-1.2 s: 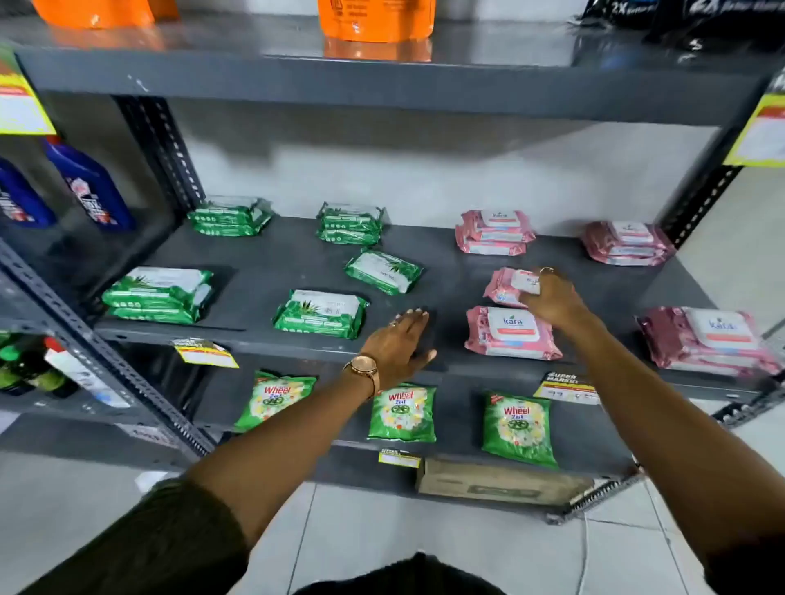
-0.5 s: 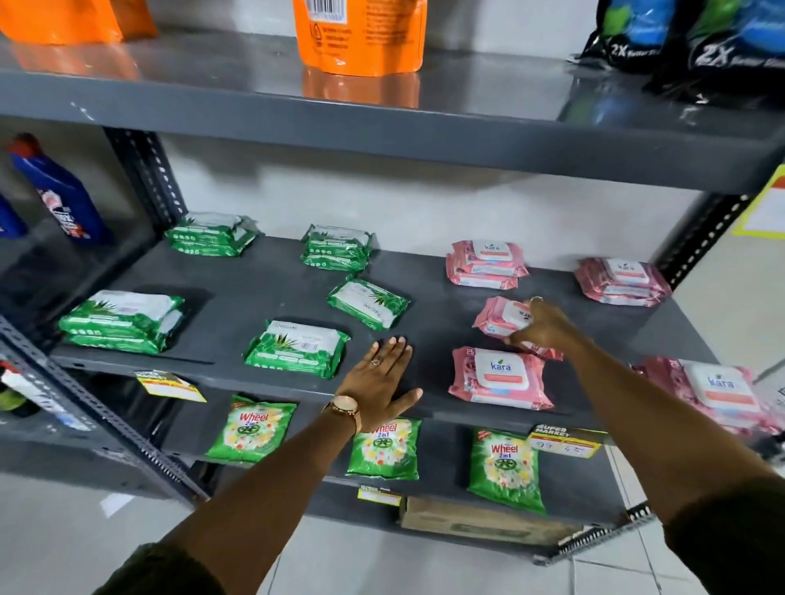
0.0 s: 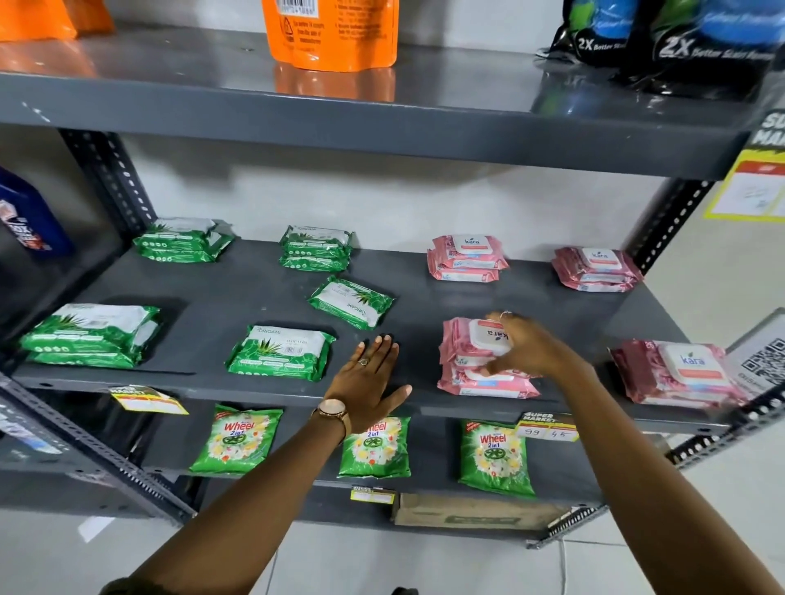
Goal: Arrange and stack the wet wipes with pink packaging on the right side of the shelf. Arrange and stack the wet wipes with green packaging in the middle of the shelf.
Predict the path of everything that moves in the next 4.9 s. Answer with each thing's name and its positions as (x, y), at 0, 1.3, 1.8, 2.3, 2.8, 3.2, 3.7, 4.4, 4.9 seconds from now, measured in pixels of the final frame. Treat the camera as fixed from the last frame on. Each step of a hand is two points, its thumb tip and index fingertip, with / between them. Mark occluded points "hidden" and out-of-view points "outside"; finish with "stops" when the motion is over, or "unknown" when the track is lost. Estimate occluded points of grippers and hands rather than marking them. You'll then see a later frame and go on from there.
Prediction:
green wet wipes pack: (351, 302) (351, 302) (351, 302) (351, 302) (341, 301) (287, 310) (262, 335) (274, 336) (263, 337)
left hand: (408, 385)/(394, 340) (408, 385)/(393, 341) (408, 386)/(393, 341) (335, 351)/(336, 320) (209, 349)/(206, 326) (210, 351)/(210, 319) stops
right hand: (481, 375)/(484, 327) (489, 379)/(483, 318) (481, 373)/(484, 320) (398, 323)/(414, 284) (338, 324)/(360, 298) (296, 336)/(307, 297) (257, 350)/(277, 304) (297, 315)/(235, 326) (262, 356)/(288, 329)

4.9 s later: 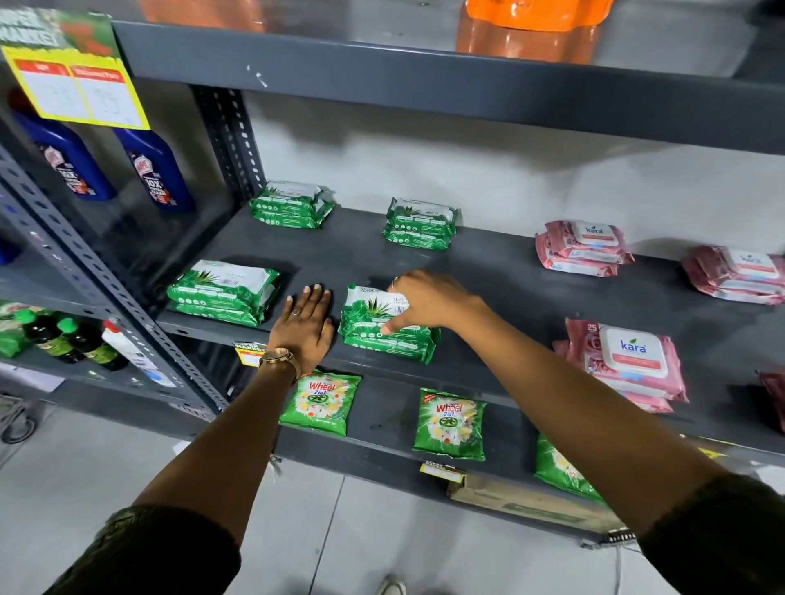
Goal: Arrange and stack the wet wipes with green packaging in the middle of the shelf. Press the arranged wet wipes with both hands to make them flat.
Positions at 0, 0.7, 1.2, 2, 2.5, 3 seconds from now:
left hand: (329, 321)/(324, 288) (328, 319)/(324, 288) (328, 321)/(324, 289) (419, 306)/(401, 273) (427, 313)/(402, 282) (441, 310)/(409, 273)
right hand: (384, 333)/(411, 309) (391, 334)/(401, 296) (395, 345)/(403, 304) (587, 318)/(610, 299) (594, 338)/(610, 309) (600, 337)/(638, 304)

